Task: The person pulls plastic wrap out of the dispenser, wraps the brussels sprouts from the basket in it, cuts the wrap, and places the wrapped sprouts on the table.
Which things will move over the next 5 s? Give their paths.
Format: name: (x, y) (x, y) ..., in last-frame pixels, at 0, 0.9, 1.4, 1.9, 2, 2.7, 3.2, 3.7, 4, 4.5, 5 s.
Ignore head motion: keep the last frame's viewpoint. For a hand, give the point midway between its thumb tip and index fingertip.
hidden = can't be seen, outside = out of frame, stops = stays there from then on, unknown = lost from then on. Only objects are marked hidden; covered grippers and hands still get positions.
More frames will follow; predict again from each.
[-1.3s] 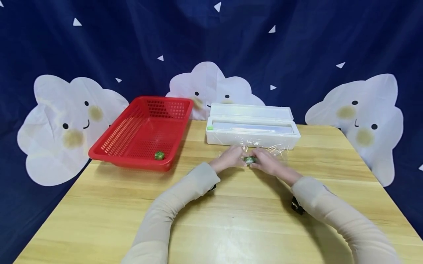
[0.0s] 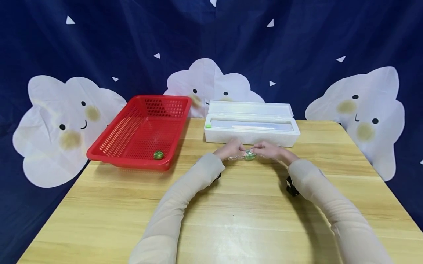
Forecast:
green brussels sprout: (249, 155) (249, 169) (251, 165) (250, 161) (250, 160) (249, 164) (249, 166) (249, 162) (251, 165) (249, 170) (249, 170)
clear plastic wrap sheet: (251, 153) (256, 160) (253, 159) (252, 159) (252, 158) (250, 163) (250, 165) (249, 162) (250, 165) (254, 180) (253, 179)
left hand: (246, 154) (246, 166) (247, 164) (247, 163) (248, 163) (246, 163) (245, 165) (247, 157) (249, 165) stops
right hand: (250, 152) (250, 164) (251, 159) (251, 166) (251, 165) (252, 167) (252, 165) (254, 168) (254, 172) (255, 174) (264, 190)

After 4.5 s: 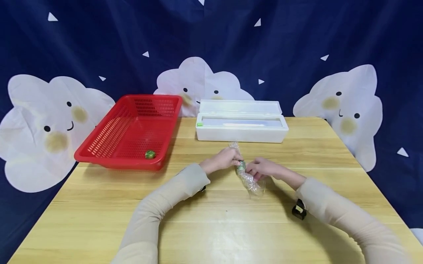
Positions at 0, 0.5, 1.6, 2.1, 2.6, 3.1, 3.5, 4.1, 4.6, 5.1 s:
clear plastic wrap sheet: (246, 176) (244, 175) (239, 173) (240, 160) (240, 161) (240, 159) (239, 160) (239, 160) (239, 162) (239, 165)
left hand: (242, 164) (241, 164) (240, 165) (240, 165) (242, 153) (241, 157) (238, 155) stops
right hand: (247, 170) (255, 185) (240, 180) (240, 164) (241, 160) (242, 159) (243, 157) (237, 165) stops

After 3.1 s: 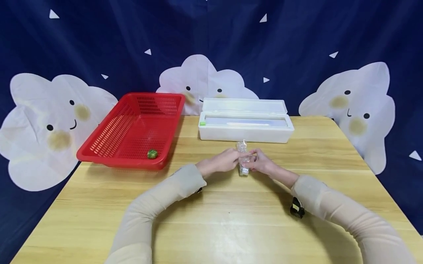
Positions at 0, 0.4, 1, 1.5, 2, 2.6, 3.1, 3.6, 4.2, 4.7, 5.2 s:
green brussels sprout: (243, 164) (242, 164) (243, 163) (243, 163) (242, 167) (244, 165) (243, 162) (241, 157) stops

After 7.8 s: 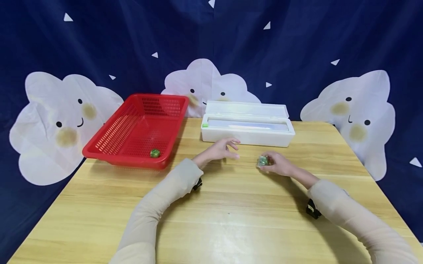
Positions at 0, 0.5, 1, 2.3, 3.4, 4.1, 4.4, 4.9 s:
green brussels sprout: (263, 161) (296, 159) (313, 155) (314, 156) hidden hidden hidden hidden
clear plastic wrap sheet: (263, 161) (296, 159) (313, 155) (314, 156) hidden hidden hidden hidden
left hand: (239, 150) (222, 130) (209, 120) (210, 118) (211, 122) (212, 120) (214, 121) (214, 123)
right hand: (260, 163) (293, 160) (312, 156) (295, 122) (283, 126) (285, 118) (287, 115) (288, 114)

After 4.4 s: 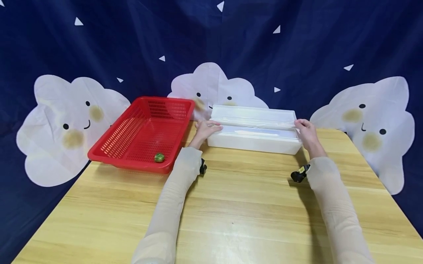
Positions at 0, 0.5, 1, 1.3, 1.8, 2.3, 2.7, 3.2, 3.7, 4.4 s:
left hand: (220, 125) (220, 127) (218, 125) (220, 128) (220, 121) (220, 121) (217, 121) (216, 117) (216, 108) (215, 95)
right hand: (296, 121) (297, 120) (296, 120) (296, 120) (296, 120) (295, 120) (290, 121) (292, 119) (295, 113) (305, 100)

